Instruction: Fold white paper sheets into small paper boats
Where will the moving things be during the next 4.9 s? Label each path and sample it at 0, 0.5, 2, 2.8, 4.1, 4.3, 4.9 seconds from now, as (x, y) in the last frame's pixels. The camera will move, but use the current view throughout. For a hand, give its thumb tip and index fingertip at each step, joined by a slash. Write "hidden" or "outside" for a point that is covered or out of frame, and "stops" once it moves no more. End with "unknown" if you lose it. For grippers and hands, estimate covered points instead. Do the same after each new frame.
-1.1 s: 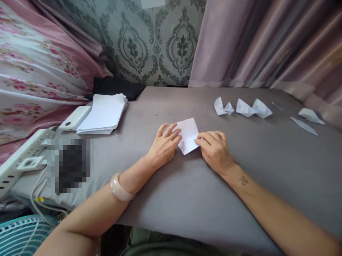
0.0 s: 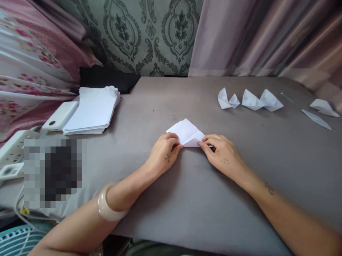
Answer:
left hand: (181, 145)/(182, 148) (182, 144)/(182, 147) (183, 143)/(179, 146) (182, 142)/(186, 130) (177, 146)/(182, 144) (182, 154)/(186, 153) (182, 143)/(177, 149)
right hand: (201, 143)/(203, 149) (202, 147)/(200, 149) (199, 140)/(202, 144) (204, 145)/(214, 148) (196, 147)/(190, 138) (196, 153)/(188, 144) (199, 149)/(192, 149)

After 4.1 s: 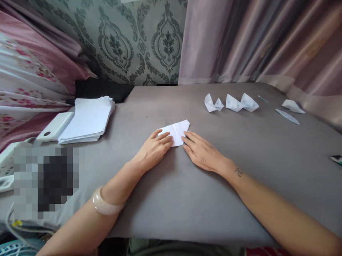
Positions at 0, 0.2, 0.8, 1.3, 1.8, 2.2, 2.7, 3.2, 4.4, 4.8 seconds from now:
left hand: (169, 147)/(174, 146) (174, 154)/(178, 154) (174, 144)/(169, 150) (171, 143)/(169, 136) (171, 143)/(169, 135) (181, 154)/(177, 151) (179, 160)/(180, 146) (183, 163)/(180, 147) (182, 159)/(181, 153) (174, 146)/(171, 150)
right hand: (186, 147)/(180, 139) (186, 152)/(179, 145) (189, 148)/(182, 149) (183, 144)/(185, 150) (183, 145)/(186, 149) (184, 145)/(185, 149) (184, 148)/(183, 150) (189, 148)/(179, 144) (181, 142)/(177, 142) (181, 145)/(177, 142)

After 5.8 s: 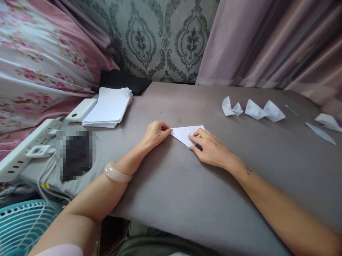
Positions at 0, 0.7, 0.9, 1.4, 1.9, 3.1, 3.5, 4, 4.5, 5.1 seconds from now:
left hand: (171, 130)/(169, 131) (173, 126)/(172, 127) (174, 127)/(173, 124) (182, 133)/(180, 131) (180, 132)/(182, 132) (170, 136)/(180, 141) (174, 139)/(180, 138) (175, 132)/(178, 133) (178, 133)/(179, 134) (184, 134)/(187, 136)
right hand: (192, 147)/(188, 142) (189, 146)/(188, 143) (189, 146)/(188, 142) (192, 137)/(188, 138) (194, 132)/(190, 128) (206, 137)/(193, 137) (208, 139)/(200, 131) (204, 131)/(199, 132) (204, 133)/(199, 134) (201, 134)/(194, 135)

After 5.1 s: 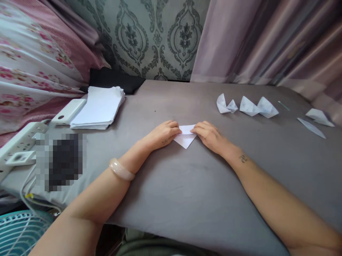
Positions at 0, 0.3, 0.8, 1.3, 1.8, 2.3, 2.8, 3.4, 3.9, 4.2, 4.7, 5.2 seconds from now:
white folded paper sheet: (185, 136) (185, 134) (184, 135) (185, 136) (184, 135) (184, 137) (186, 136) (186, 125) (185, 133) stops
right hand: (196, 132)/(189, 134) (203, 137)/(193, 137) (195, 133)/(197, 137) (195, 132)/(192, 122) (196, 134)/(194, 131) (197, 138)/(196, 136) (189, 139)/(191, 137) (201, 124)/(199, 126) (199, 139)/(197, 141) (201, 138)/(198, 141) (199, 133)/(202, 139) (198, 133)/(205, 139)

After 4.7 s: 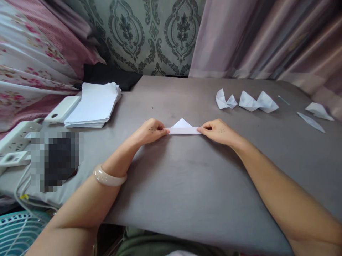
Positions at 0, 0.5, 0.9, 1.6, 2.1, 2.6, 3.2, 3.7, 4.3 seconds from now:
white folded paper sheet: (183, 128) (182, 128) (182, 128) (182, 128) (182, 128) (186, 128) (186, 127) (184, 128) (184, 113)
left hand: (170, 132)/(164, 137) (170, 132)/(161, 137) (169, 131)/(162, 136) (168, 132)/(162, 136) (167, 130)/(163, 135) (170, 132)/(182, 126) (172, 136)/(180, 136) (173, 135)/(174, 138) (171, 124)/(171, 127)
right hand: (198, 129)/(202, 135) (197, 129)/(205, 135) (196, 130)/(203, 134) (196, 131)/(204, 135) (196, 130)/(203, 135) (197, 130)/(203, 132) (181, 141)/(180, 135) (195, 138)/(196, 137) (199, 122)/(204, 113)

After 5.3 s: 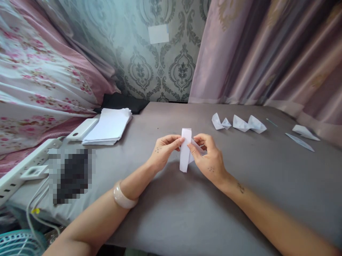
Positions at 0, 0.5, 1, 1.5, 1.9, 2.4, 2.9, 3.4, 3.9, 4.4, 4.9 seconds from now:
white folded paper sheet: (187, 150) (186, 148) (187, 150) (189, 154) (191, 157) (189, 159) (189, 161) (182, 160) (185, 161) stops
right hand: (191, 145)/(193, 139) (192, 145)/(187, 132) (188, 140)/(185, 135) (189, 137)/(185, 133) (188, 136)/(184, 136) (182, 139)/(182, 138) (183, 139)/(182, 144) (180, 143)/(184, 149) (182, 142)/(182, 139) (183, 143)/(179, 140) (187, 149)/(179, 141)

